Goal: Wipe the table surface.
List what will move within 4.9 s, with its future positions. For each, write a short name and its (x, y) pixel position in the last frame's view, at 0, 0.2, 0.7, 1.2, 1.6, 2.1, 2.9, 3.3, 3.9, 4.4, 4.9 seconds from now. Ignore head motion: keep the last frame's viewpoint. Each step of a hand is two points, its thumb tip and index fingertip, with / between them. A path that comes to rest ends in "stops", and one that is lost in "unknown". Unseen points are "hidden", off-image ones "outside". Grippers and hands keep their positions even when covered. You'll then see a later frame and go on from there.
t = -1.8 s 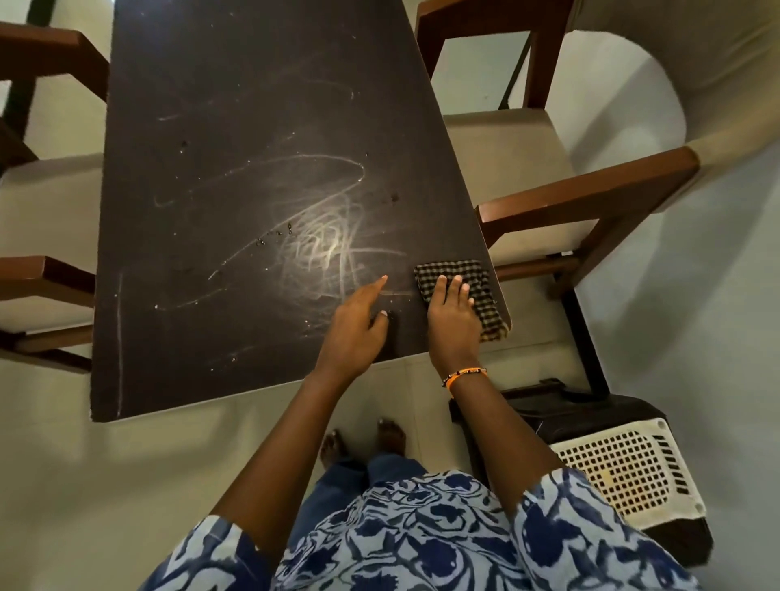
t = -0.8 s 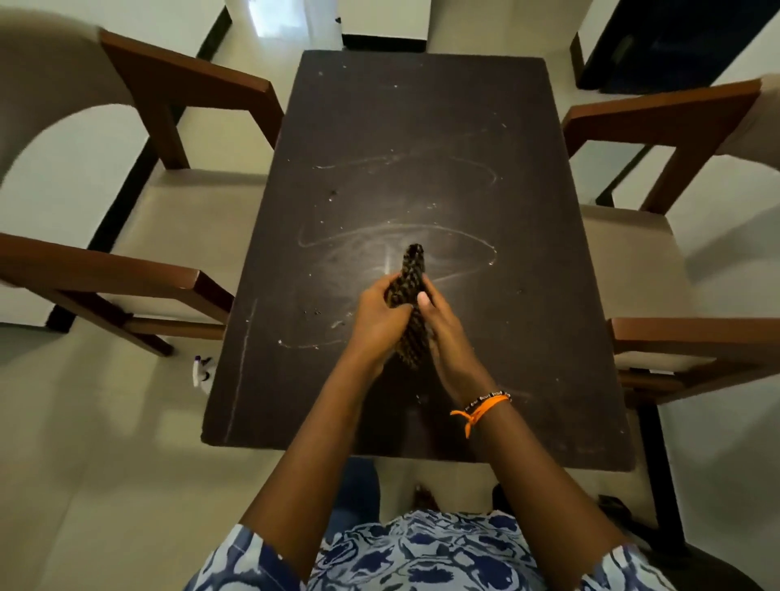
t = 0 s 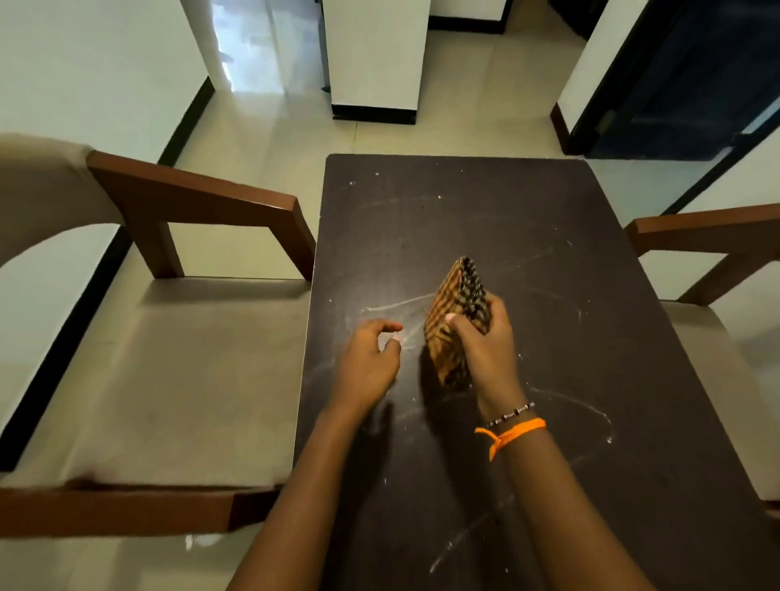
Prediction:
checkered folded rag: (457, 320) (454, 228) (433, 231) (343, 202) (429, 186) (342, 181) (341, 171) (445, 158) (345, 200) (471, 197) (343, 212)
left hand: (397, 330)/(404, 317) (387, 300)/(382, 279) (383, 266)/(352, 229) (383, 274)/(348, 234) (390, 257)/(349, 214) (389, 258)/(348, 215) (385, 255)/(346, 213) (390, 252)/(346, 211) (377, 250)/(309, 220) (391, 263)/(339, 229) (379, 261)/(326, 235)
right hand: (447, 310)/(461, 286) (442, 245)/(465, 210) (410, 231)/(418, 205) (317, 216)/(322, 186) (411, 196)/(418, 170) (323, 188)/(321, 164) (318, 180)/(315, 158) (424, 162)/(433, 143) (328, 214)/(314, 192) (451, 204)/(456, 181) (324, 228)/(313, 203)

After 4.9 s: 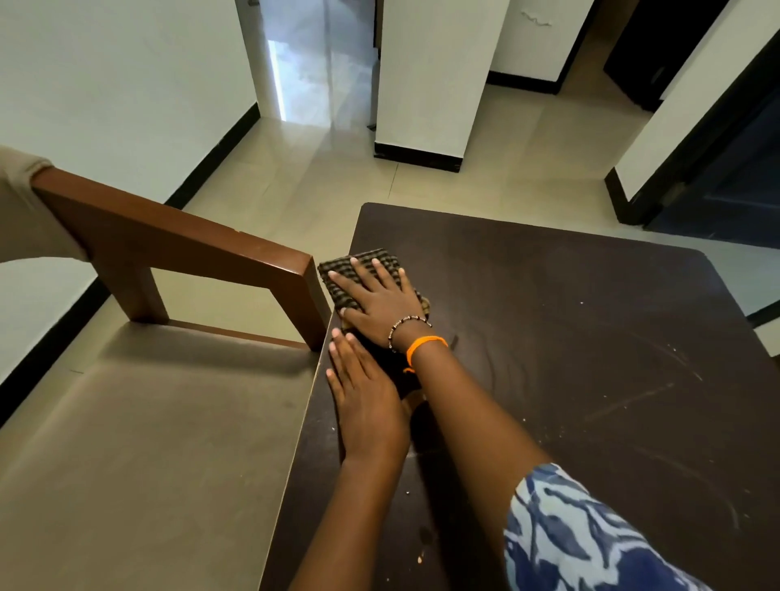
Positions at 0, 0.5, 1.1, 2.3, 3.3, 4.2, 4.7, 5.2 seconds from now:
checkered folded rag: (370, 289) (624, 313) (459, 283) (542, 258) (637, 257) (739, 367) (619, 361) outside
left hand: (413, 372)/(341, 326) (504, 403)/(449, 321) (498, 405)/(451, 319) (591, 395)/(532, 313) (629, 414)/(590, 318) (656, 438)/(591, 339) (604, 488)/(548, 382) (605, 493)/(548, 384)
right hand: (341, 305)/(332, 269) (590, 316)/(599, 282) (431, 286)/(427, 255) (518, 261)/(510, 234) (611, 256)/(610, 230) (694, 361)/(702, 323) (590, 372)/(584, 327) (757, 431)/(769, 387)

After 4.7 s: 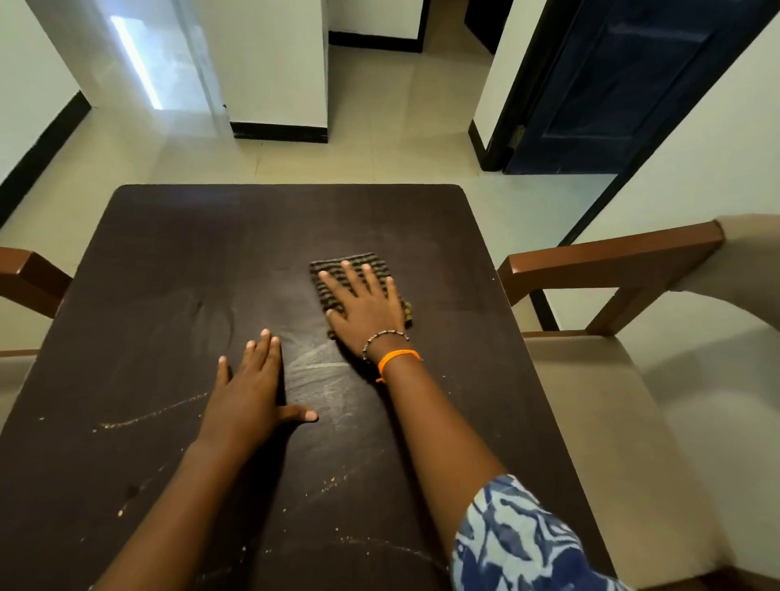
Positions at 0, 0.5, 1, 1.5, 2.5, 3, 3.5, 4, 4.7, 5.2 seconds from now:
checkered folded rag: (357, 294) (499, 319) (331, 347) (459, 365) (352, 319) (94, 347) (224, 314) (75, 309) (183, 413) (140, 446)
left hand: (321, 405)/(273, 325) (321, 409)/(273, 327) (290, 419)/(236, 337) (242, 456)/(189, 365) (137, 493)/(61, 407) (127, 492)/(52, 410) (95, 500)/outside (93, 494)/outside outside outside
right hand: (330, 309)/(323, 270) (470, 327)/(477, 289) (293, 365)/(295, 315) (426, 372)/(435, 328) (321, 327)/(331, 288) (48, 376)/(40, 325) (185, 325)/(205, 281) (37, 332)/(27, 298) (148, 442)/(149, 380) (98, 474)/(105, 406)

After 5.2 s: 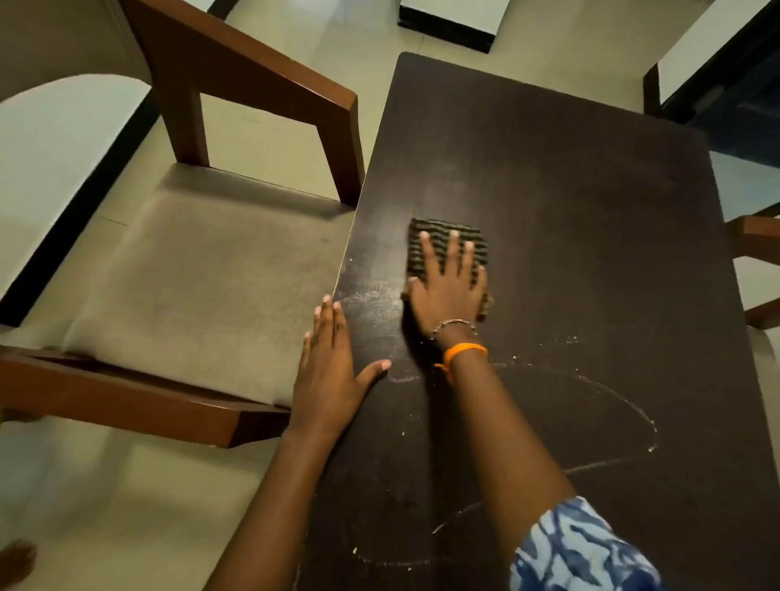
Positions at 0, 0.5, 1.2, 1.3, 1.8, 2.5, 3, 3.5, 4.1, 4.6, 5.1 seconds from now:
checkered folded rag: (447, 267) (432, 303) (352, 342) (325, 364) (556, 409) (339, 444) (661, 524) (536, 484) (664, 535) (759, 480) (579, 402)
left hand: (389, 353)/(331, 293) (377, 433)/(318, 348) (308, 426)/(298, 437) (277, 438)/(281, 433) (283, 472)/(297, 423) (269, 493)/(269, 443) (458, 525)/(447, 449) (493, 504)/(496, 453) (553, 530)/(556, 439) (613, 516)/(581, 416) (580, 504)/(539, 413)
right hand: (414, 276)/(429, 230) (407, 327)/(412, 276) (312, 371)/(320, 317) (288, 406)/(282, 354) (520, 423)/(543, 380) (311, 489)/(306, 427) (611, 521)/(655, 488) (494, 514)/(516, 455) (608, 528)/(658, 488) (714, 487)/(748, 446) (552, 433)/(549, 380)

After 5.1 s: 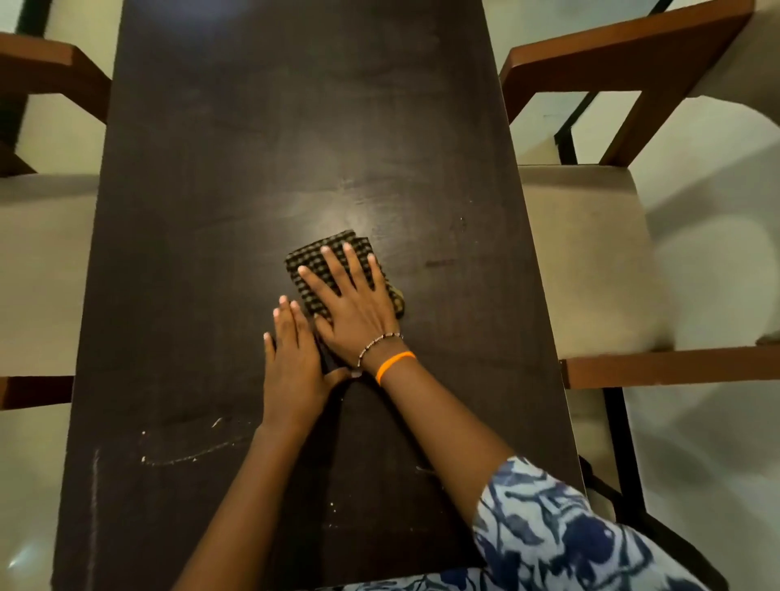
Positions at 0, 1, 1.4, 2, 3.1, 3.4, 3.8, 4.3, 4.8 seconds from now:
checkered folded rag: (342, 280) (431, 192) (462, 203) (456, 148) (294, 332) (431, 246) (506, 178) (532, 305) (510, 358)
left hand: (354, 368)/(293, 300) (387, 321)/(331, 255) (380, 320)/(329, 246) (378, 323)/(328, 247) (323, 448)/(244, 376) (389, 405)/(336, 324) (429, 356)/(371, 286) (430, 386)/(389, 321) (405, 414)/(365, 343)
right hand: (319, 315)/(306, 269) (402, 201)/(407, 160) (424, 204)/(445, 163) (420, 155)/(419, 119) (269, 368)/(250, 323) (401, 257)/(400, 213) (479, 176)/(500, 141) (498, 304)/(526, 267) (471, 360)/(497, 318)

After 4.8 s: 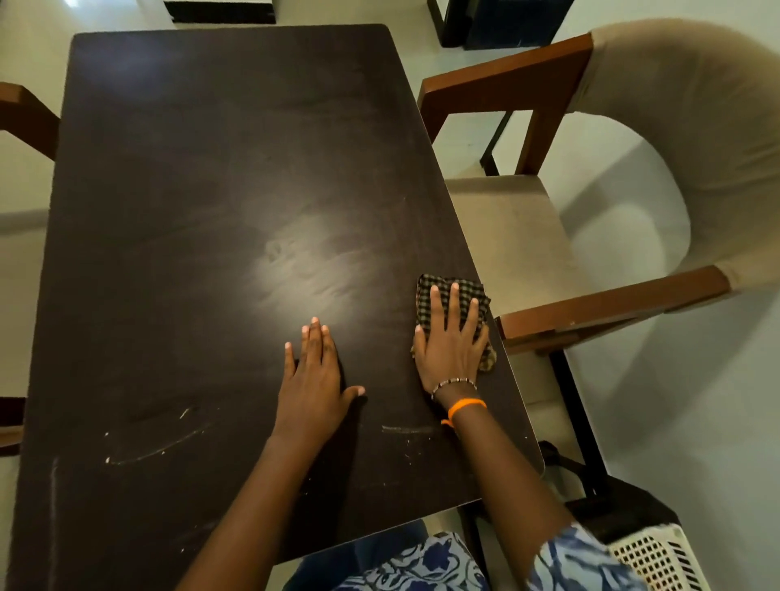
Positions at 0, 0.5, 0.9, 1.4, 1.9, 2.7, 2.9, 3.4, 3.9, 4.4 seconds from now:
checkered folded rag: (452, 320) (383, 217) (322, 267) (414, 291) (302, 345) (291, 358) (231, 352) (350, 273) (182, 317) (278, 260)
left hand: (364, 377)/(322, 316) (342, 356)/(291, 304) (322, 374)/(260, 328) (318, 387)/(253, 335) (259, 426)/(196, 371) (239, 417)/(201, 368) (181, 401)/(154, 354) (153, 376)/(132, 334) (73, 382)/(66, 327) (64, 356)/(49, 317)
right hand: (419, 328)/(436, 289) (353, 227)/(359, 190) (298, 292)/(290, 250) (381, 299)/(396, 260) (282, 369)/(269, 329) (256, 376)/(263, 328) (205, 384)/(192, 331) (319, 288)/(331, 243) (165, 350)/(145, 299) (250, 266)/(268, 225)

